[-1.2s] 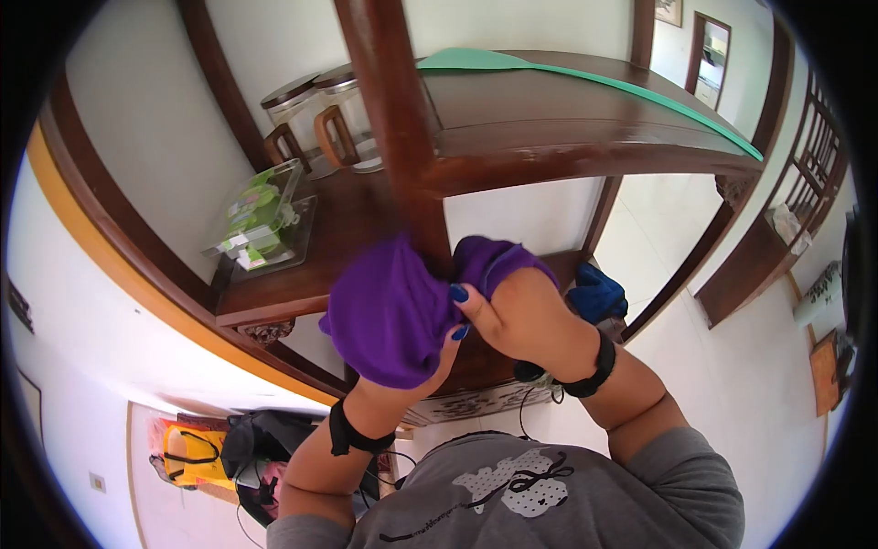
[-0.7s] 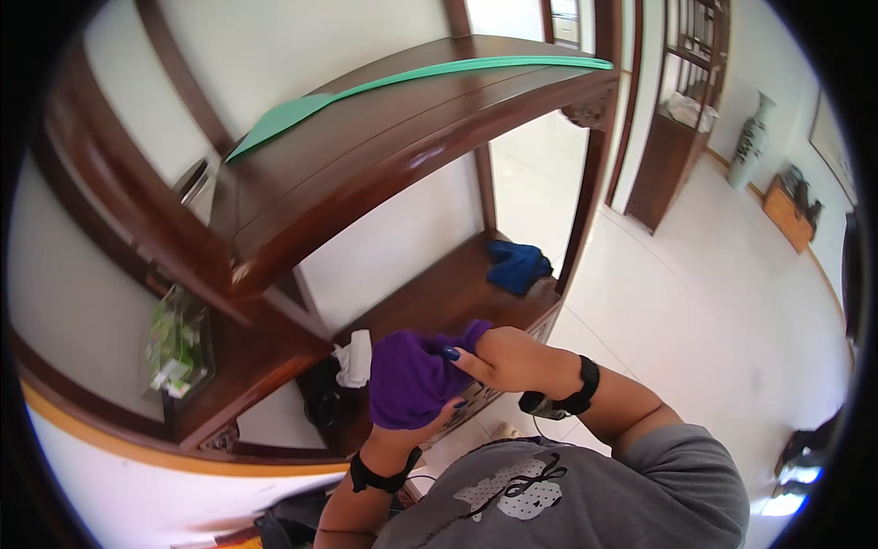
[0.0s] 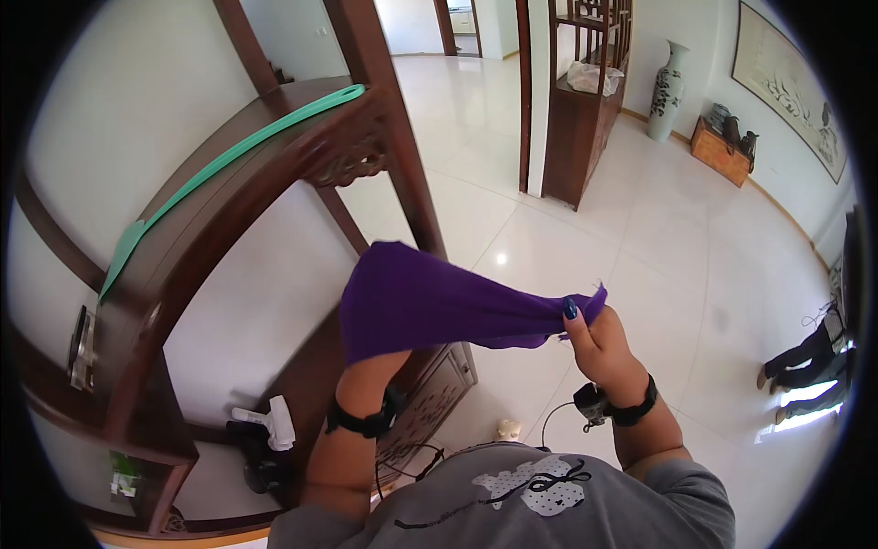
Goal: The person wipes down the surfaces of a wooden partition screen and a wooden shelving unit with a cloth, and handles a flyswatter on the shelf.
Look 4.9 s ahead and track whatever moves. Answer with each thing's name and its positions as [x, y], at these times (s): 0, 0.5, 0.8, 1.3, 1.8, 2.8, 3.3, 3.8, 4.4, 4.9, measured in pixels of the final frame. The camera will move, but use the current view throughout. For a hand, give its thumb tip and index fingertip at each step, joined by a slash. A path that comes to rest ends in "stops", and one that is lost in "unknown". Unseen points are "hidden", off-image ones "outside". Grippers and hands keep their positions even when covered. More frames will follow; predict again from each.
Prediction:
purple cloth: [446, 305] [488, 290] [455, 235] [472, 205] [522, 219] [416, 176] [376, 152] [328, 132] [381, 101] [352, 48]
left hand: [423, 298]/[408, 269] [427, 316]/[420, 282] [409, 246]/[387, 218] [457, 210]/[446, 201] [507, 251]/[464, 236] [420, 189]/[371, 165] [396, 156]/[351, 166] [379, 125]/[337, 115] [391, 114]/[339, 78] [394, 71]/[321, 43]
right hand: [566, 306]/[559, 324] [608, 264]/[589, 275] [599, 224]/[576, 221] [551, 184]/[527, 184] [596, 175]/[566, 179] [426, 164]/[381, 153] [389, 140]/[364, 120] [326, 109]/[292, 113] [392, 104]/[355, 78] [405, 54]/[350, 35]

